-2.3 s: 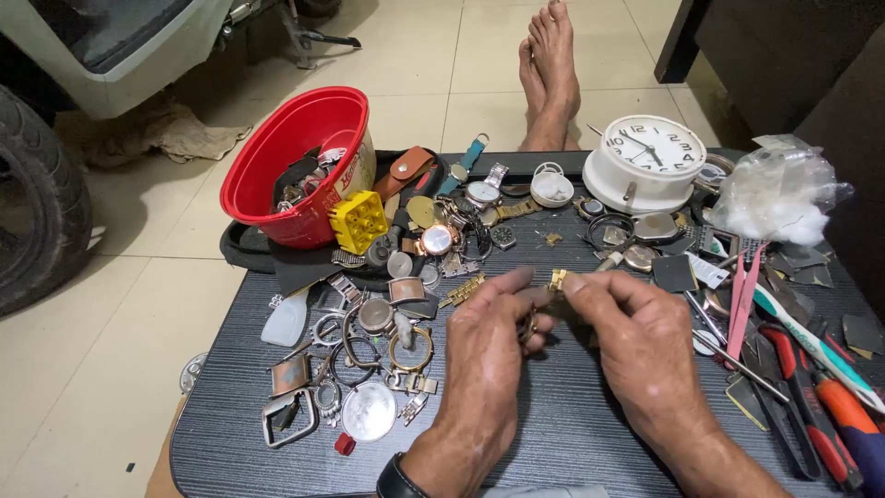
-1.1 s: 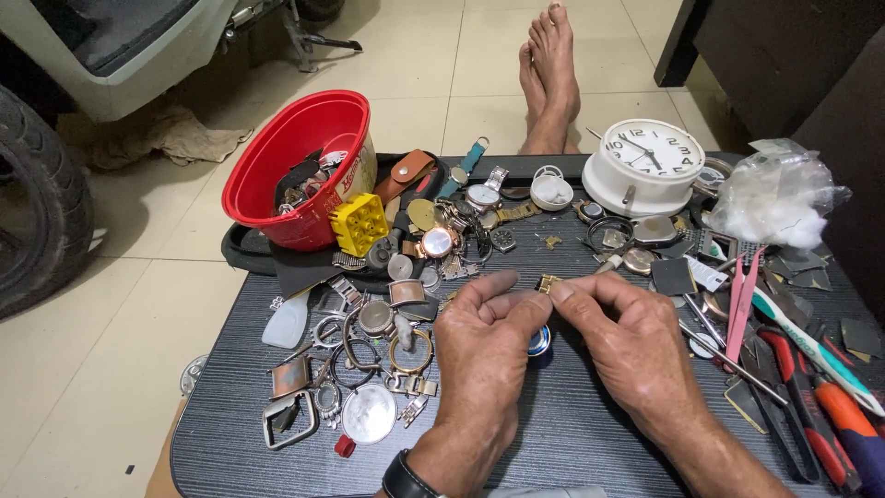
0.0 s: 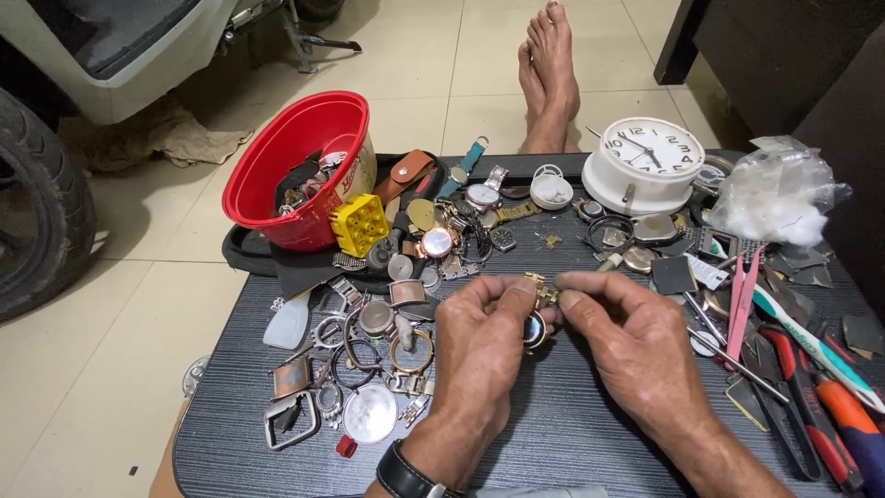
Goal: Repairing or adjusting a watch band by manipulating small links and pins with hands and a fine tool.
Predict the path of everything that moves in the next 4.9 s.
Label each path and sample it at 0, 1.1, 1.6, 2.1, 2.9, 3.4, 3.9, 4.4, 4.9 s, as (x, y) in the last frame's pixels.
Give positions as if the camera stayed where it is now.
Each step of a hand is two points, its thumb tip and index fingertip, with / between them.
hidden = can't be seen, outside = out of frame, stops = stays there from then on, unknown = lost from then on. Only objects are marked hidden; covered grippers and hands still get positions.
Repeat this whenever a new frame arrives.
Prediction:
right hand: (569, 306)/(558, 289) (568, 303)/(548, 291) (559, 309)/(577, 274) (557, 312)/(576, 278) (559, 315)/(577, 285) (564, 311)/(552, 285) (576, 300)/(564, 281) (562, 305)/(558, 292) (559, 306)/(556, 299)

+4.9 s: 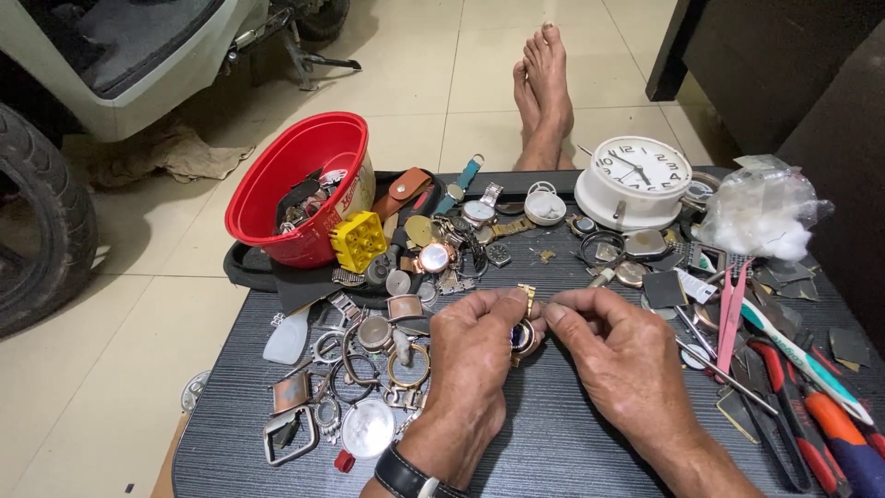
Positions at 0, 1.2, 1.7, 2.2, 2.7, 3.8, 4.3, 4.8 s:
gold watch with blue dial: (523, 332) (528, 336) (531, 337) (530, 335) (521, 342) (535, 326) (544, 326) (545, 324)
small metal hammer: (694, 356) (694, 356) (694, 356) (694, 356) (694, 356) (635, 310) (626, 299) (602, 265)
left hand: (520, 300)/(529, 297) (526, 302)/(532, 304) (528, 301)/(536, 304) (529, 301)/(537, 302) (535, 309)/(541, 313) (538, 327)/(538, 329) (545, 335)/(535, 335) (543, 335)/(534, 333)
right hand: (555, 320)/(552, 312) (553, 317)/(550, 320) (555, 317)/(550, 320) (550, 318)/(545, 315) (556, 327)/(557, 294) (602, 292)/(612, 285) (613, 306)/(632, 300) (619, 285)/(624, 288)

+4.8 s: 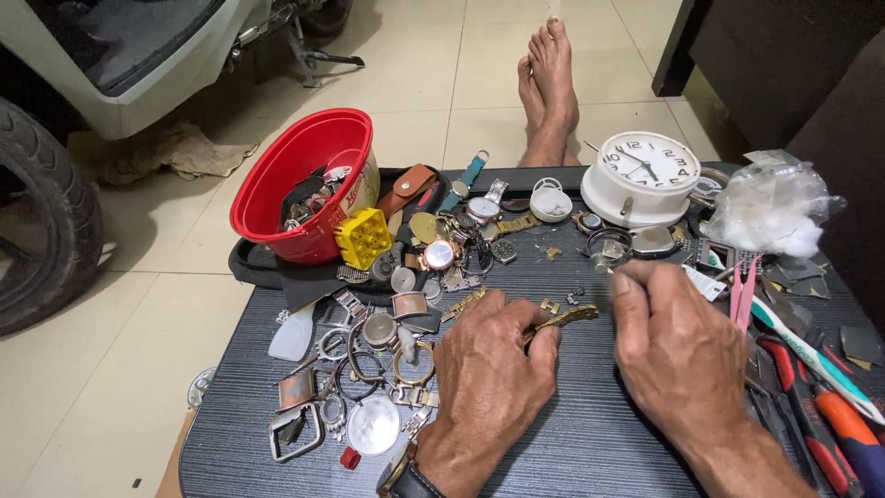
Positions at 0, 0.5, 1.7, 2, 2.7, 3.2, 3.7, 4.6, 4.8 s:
gold watch with blue dial: (550, 322) (528, 332) stops
small metal hammer: (608, 263) (559, 318) (552, 326) (551, 325) (558, 316) (568, 311) (562, 314) (556, 306) (556, 306)
left hand: (549, 333)/(539, 331) (549, 330)/(540, 331) (538, 338)/(535, 329) (544, 334)/(536, 327) (541, 332)/(538, 328) (543, 334)/(534, 330) (527, 337)/(526, 330) stops
right hand: (626, 283)/(631, 286) (579, 326)/(582, 329) (575, 335)/(579, 339) (575, 332)/(580, 333) (579, 324)/(584, 325) (586, 322)/(590, 319) (580, 326)/(584, 322) (577, 326)/(574, 321) (578, 326)/(574, 323)

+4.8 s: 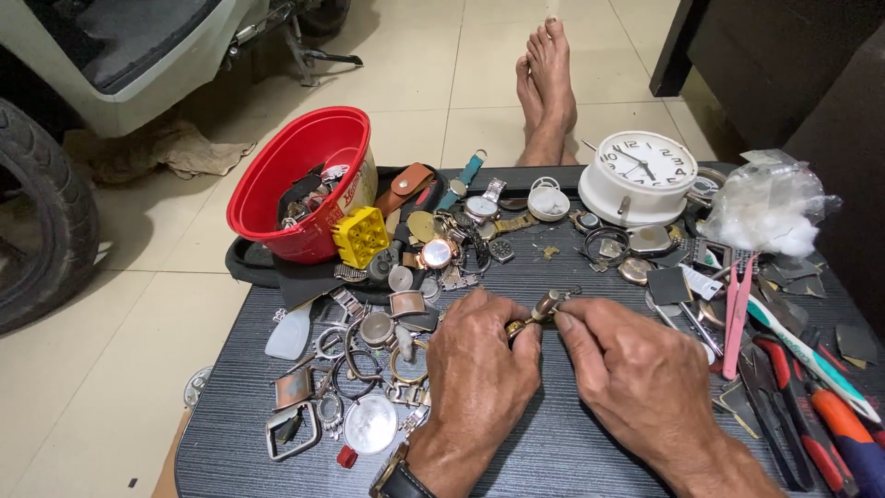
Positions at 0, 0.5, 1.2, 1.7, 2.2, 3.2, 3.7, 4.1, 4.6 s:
gold watch with blue dial: (520, 326) (523, 323) (525, 324) (525, 314) (542, 305) (537, 314) (550, 304) (558, 314) (521, 312)
small metal hammer: (552, 303) (557, 295) (563, 295) (565, 291) (598, 276) (701, 383) stops
left hand: (527, 333)/(525, 328) (527, 332)/(527, 326) (529, 331)/(526, 329) (525, 318)/(522, 320) (524, 306)/(532, 300) (541, 324)/(555, 298) (535, 316)/(549, 287) (546, 341)/(554, 292) (512, 289)/(497, 242)
right hand: (574, 323)/(570, 321) (577, 313)/(582, 314) (582, 312)/(582, 311) (588, 310)/(585, 302) (618, 298)/(619, 286) (565, 317)/(552, 289) (567, 317)/(568, 278) (586, 298)/(589, 257) (542, 326)/(545, 279)

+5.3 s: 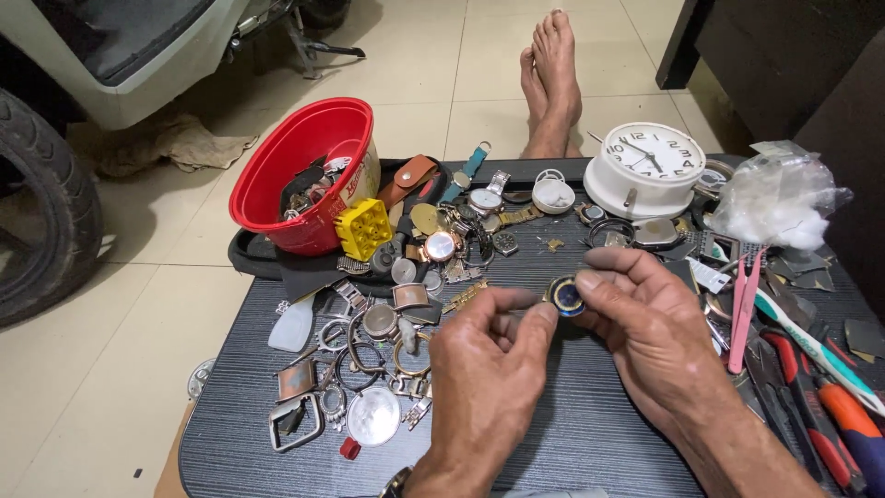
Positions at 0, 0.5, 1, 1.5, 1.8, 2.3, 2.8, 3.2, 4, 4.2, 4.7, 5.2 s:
gold watch with blue dial: (566, 295) (533, 313) (500, 288) (506, 283) (505, 279) (518, 283) (531, 295) (519, 304) (550, 317) stops
small gold clasp piece: hidden hidden (550, 298) (550, 298) (547, 296) (544, 297) (553, 274) (549, 284) (553, 294) stops
left hand: (548, 321)/(543, 308) (549, 318)/(521, 297) (517, 294)/(512, 295) (516, 291)/(518, 283) (509, 278)/(509, 273) (515, 282)/(518, 277) (527, 298)/(536, 294) (535, 299)/(539, 308) (537, 304)/(547, 316) (533, 304)/(544, 313) stops
right hand: (592, 286)/(586, 260) (561, 301)/(559, 287) (589, 300)/(589, 284) (574, 288)/(579, 275) (565, 301)/(568, 291) (551, 304)/(566, 306) (563, 287)/(556, 270) (560, 295)/(548, 277) (569, 311)/(551, 289) stops

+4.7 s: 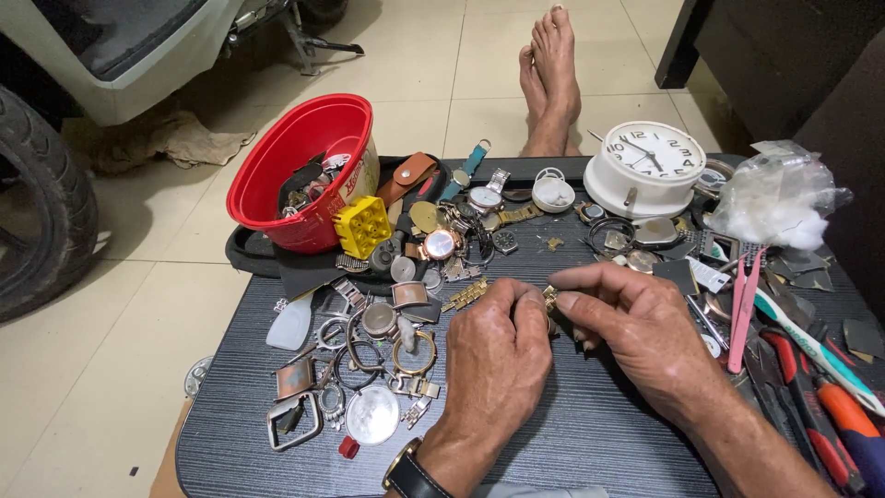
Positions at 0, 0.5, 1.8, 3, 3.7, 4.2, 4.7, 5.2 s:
gold watch with blue dial: (550, 321) (547, 320) (545, 319) (520, 315) (533, 324) (508, 306) (503, 294) (514, 309)
small gold clasp piece: (550, 293) (549, 294) (546, 293) (548, 292) (530, 292) (548, 286) (566, 295) (566, 296)
left hand: (531, 304)/(543, 314) (531, 299)/(542, 308) (524, 298)/(540, 306) (545, 308)/(542, 304) (524, 307)/(526, 305) (489, 285)/(497, 268) (512, 304)/(484, 261) (542, 293)/(542, 304)
right hand: (565, 309)/(552, 289) (566, 310)/(552, 290) (559, 308)/(541, 286) (562, 306)/(550, 288) (545, 308)/(535, 297) (557, 302)/(551, 299) (582, 314)/(578, 288) (580, 317)/(581, 279)

